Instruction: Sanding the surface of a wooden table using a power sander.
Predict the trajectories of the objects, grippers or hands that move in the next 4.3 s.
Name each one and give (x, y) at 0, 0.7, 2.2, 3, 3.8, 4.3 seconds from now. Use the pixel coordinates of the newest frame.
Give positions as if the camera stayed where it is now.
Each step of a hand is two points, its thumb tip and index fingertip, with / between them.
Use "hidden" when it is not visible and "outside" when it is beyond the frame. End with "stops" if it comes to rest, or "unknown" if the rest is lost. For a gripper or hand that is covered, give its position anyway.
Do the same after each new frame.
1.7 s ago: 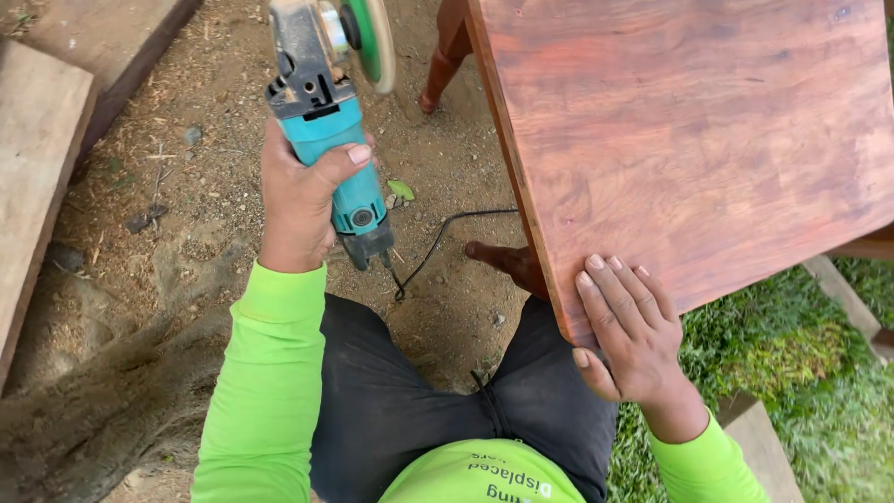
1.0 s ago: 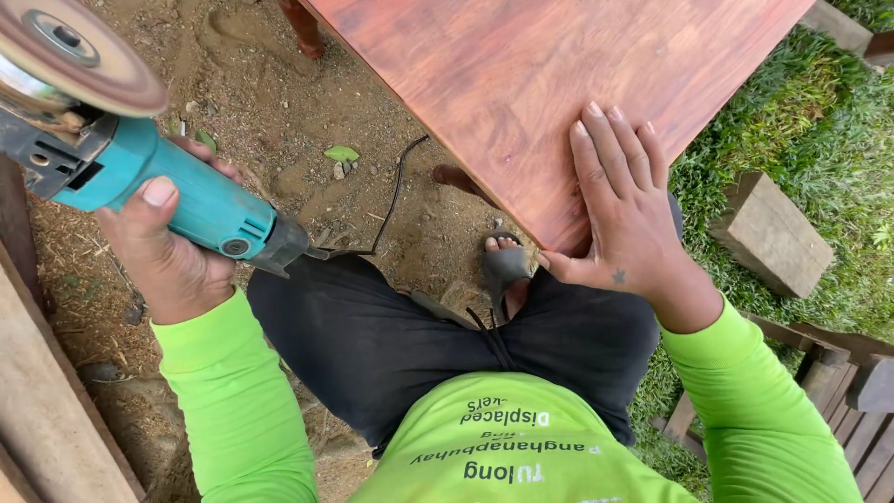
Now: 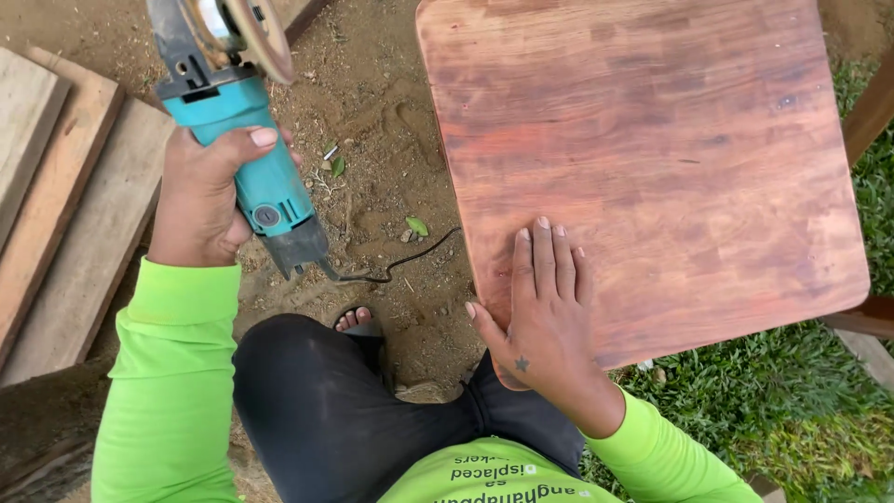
teal angle grinder with green sanding disc: (235, 119) outside outside (351, 20) (396, 152) (371, 173)
left hand: (266, 135)/(255, 99) (332, 20)/outside (340, 43)/outside (345, 66)/outside (368, 195)/(350, 118) (353, 211)/(328, 135)
right hand: (473, 305)/(528, 232) (471, 303)/(518, 234) (467, 292)/(518, 237) stops

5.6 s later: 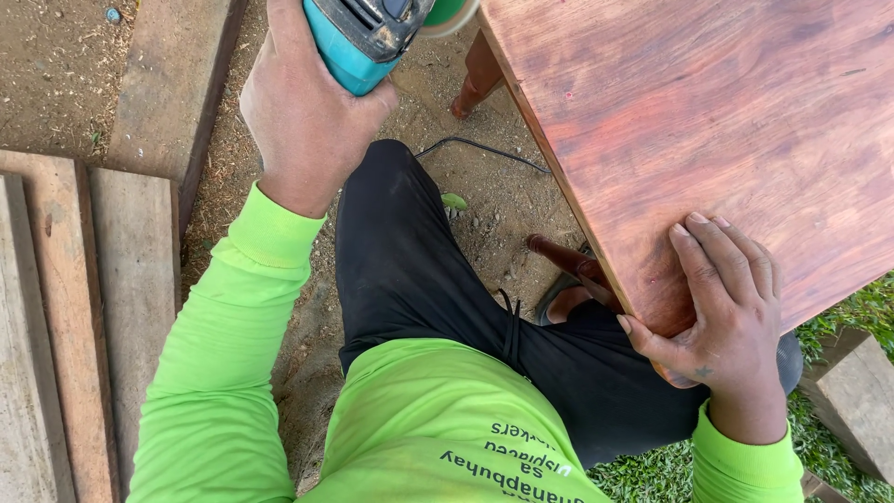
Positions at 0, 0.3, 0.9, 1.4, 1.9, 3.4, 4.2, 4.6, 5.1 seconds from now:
teal angle grinder with green sanding disc: (370, 31) (391, 49) (466, 138) (485, 175) (376, 70) (397, 43) (393, 186) (287, 121) (316, 69)
left hand: (375, 83)/outside (393, 108)/(327, 30) (448, 200)/(400, 128) (464, 231)/(424, 160) (400, 93)/(324, 26) (391, 102)/(323, 17) (406, 231)/(338, 178) (330, 177)/(252, 147) (347, 128)/(280, 89)
right hand: (625, 308)/(679, 231) (627, 309)/(680, 232) (626, 311)/(681, 233) (627, 311)/(680, 235) (629, 315)/(682, 236) (626, 307)/(681, 233) (623, 310)/(667, 231) (564, 196)/(564, 118) (596, 281)/(629, 229)

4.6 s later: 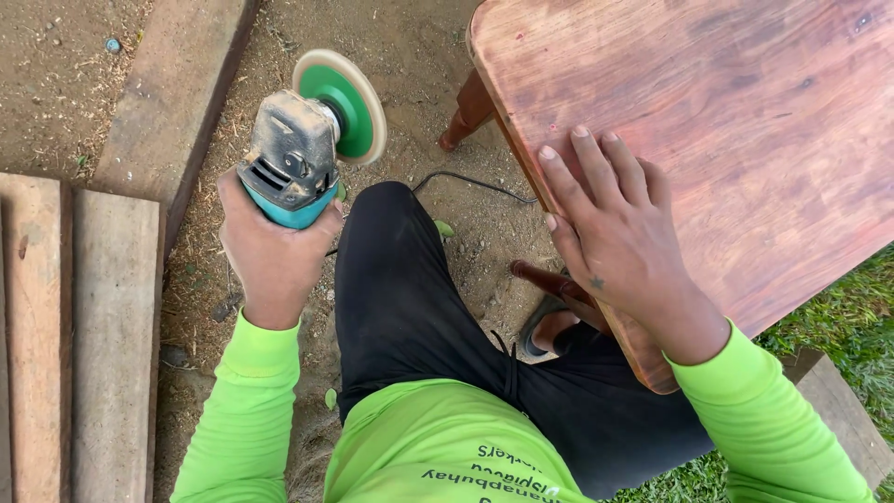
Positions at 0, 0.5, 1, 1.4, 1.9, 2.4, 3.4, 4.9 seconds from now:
teal angle grinder with green sanding disc: (300, 147) (327, 103) (336, 99) (407, 116) (511, 122) (540, 153) (540, 163) (535, 180)
reddish wooden table: (698, 147) (698, 147) (761, 158) (776, 195) (754, 228) (723, 259) stops
left hand: (337, 198)/(266, 169) (353, 155)/(293, 119) (358, 156)/(300, 110) (420, 167)/(369, 114) (497, 176)/(471, 108) (495, 194)/(501, 120) (496, 197)/(502, 128) (487, 221)/(495, 150)
right hand: (551, 217)/(550, 149) (580, 297)/(608, 248) (748, 362)/(765, 323) (806, 387)/(821, 354) (680, 367)/(744, 304) (668, 360)/(739, 292) (663, 355)/(738, 292) (662, 353)/(738, 291)

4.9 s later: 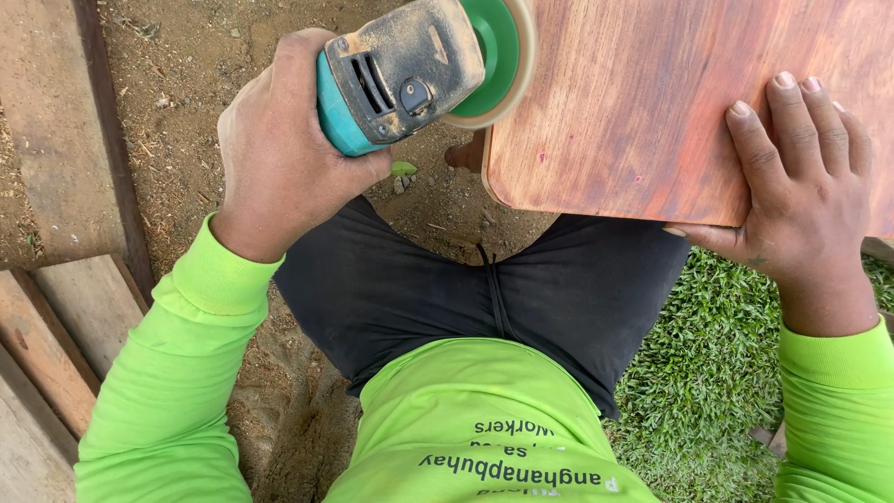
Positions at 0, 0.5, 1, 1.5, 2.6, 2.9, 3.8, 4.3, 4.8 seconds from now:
teal angle grinder with green sanding disc: (411, 70) (403, 138) (402, 57) (417, 46) (380, 133) (390, 109) (410, 165) (445, 217) (400, 214)
left hand: (382, 146)/(330, 50) (377, 194)/(326, 107) (381, 129)/(319, 23) (390, 122)/(331, 4) (376, 198)/(308, 130) (380, 183)/(310, 112) (396, 226)/(335, 167) (434, 251)/(371, 225) (416, 266)/(332, 243)
right hand: (660, 222)/(738, 110) (664, 225)/(737, 111) (664, 221)/(741, 113) (666, 218)/(744, 110) (666, 217)/(746, 106) (668, 219)/(748, 110) (667, 217)/(750, 115) (670, 222)/(750, 118) (672, 213)/(753, 125)

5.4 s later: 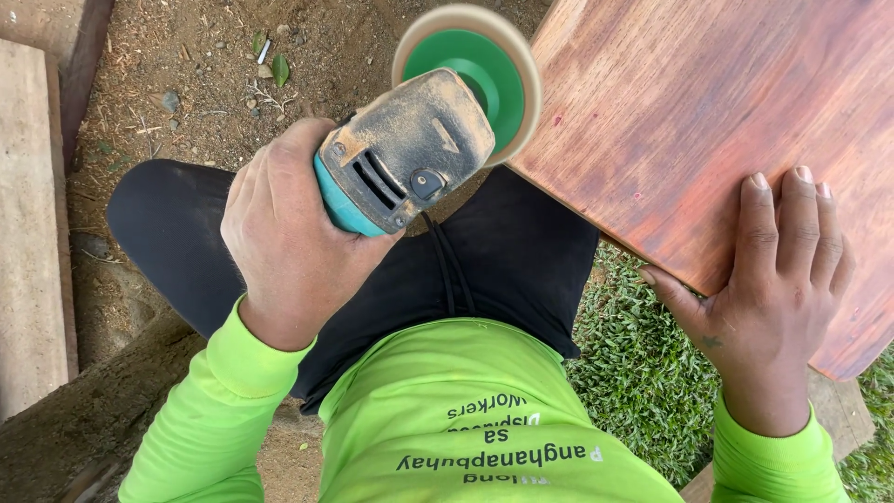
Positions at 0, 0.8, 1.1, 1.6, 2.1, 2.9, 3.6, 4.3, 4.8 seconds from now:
teal angle grinder with green sanding disc: (412, 145) (360, 14) outside outside outside outside outside (436, 52) outside
left hand: (402, 195)/(326, 135) (366, 102)/(297, 5) (384, 81)/outside (414, 38)/outside (455, 16)/outside (461, 18)/outside (457, 26)/outside (407, 103)/outside (434, 65)/outside

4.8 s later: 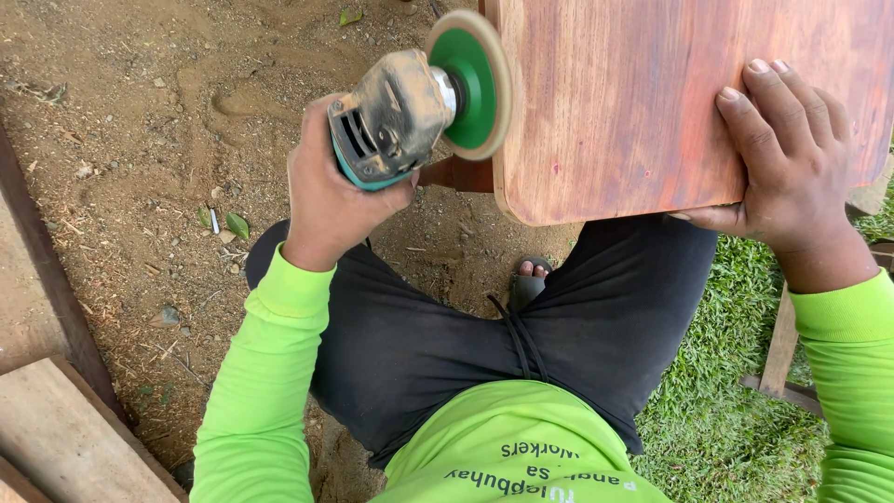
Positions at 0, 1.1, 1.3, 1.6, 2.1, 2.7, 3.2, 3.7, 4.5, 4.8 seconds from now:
teal angle grinder with green sanding disc: (401, 115) (385, 136) (394, 133) (404, 141) (408, 220) (400, 217) (419, 302) (415, 276) (456, 292) (343, 303)
left hand: (416, 174)/(357, 101) (404, 193)/(337, 127) (413, 189)/(351, 124) (418, 197)/(355, 126) (426, 256)/(356, 204) (427, 252)/(349, 216) (459, 310)/(370, 300) (460, 287)/(379, 285) (483, 301)/(408, 303) (412, 292)/(323, 312)
right hand: (670, 205)/(730, 95) (667, 200)/(732, 95) (667, 200)/(730, 94) (667, 200)/(730, 93) (670, 201)/(735, 93) (674, 207)/(738, 101) (673, 203)/(741, 101) (679, 198)/(746, 109) (679, 200)/(743, 101) (676, 201)/(742, 102)

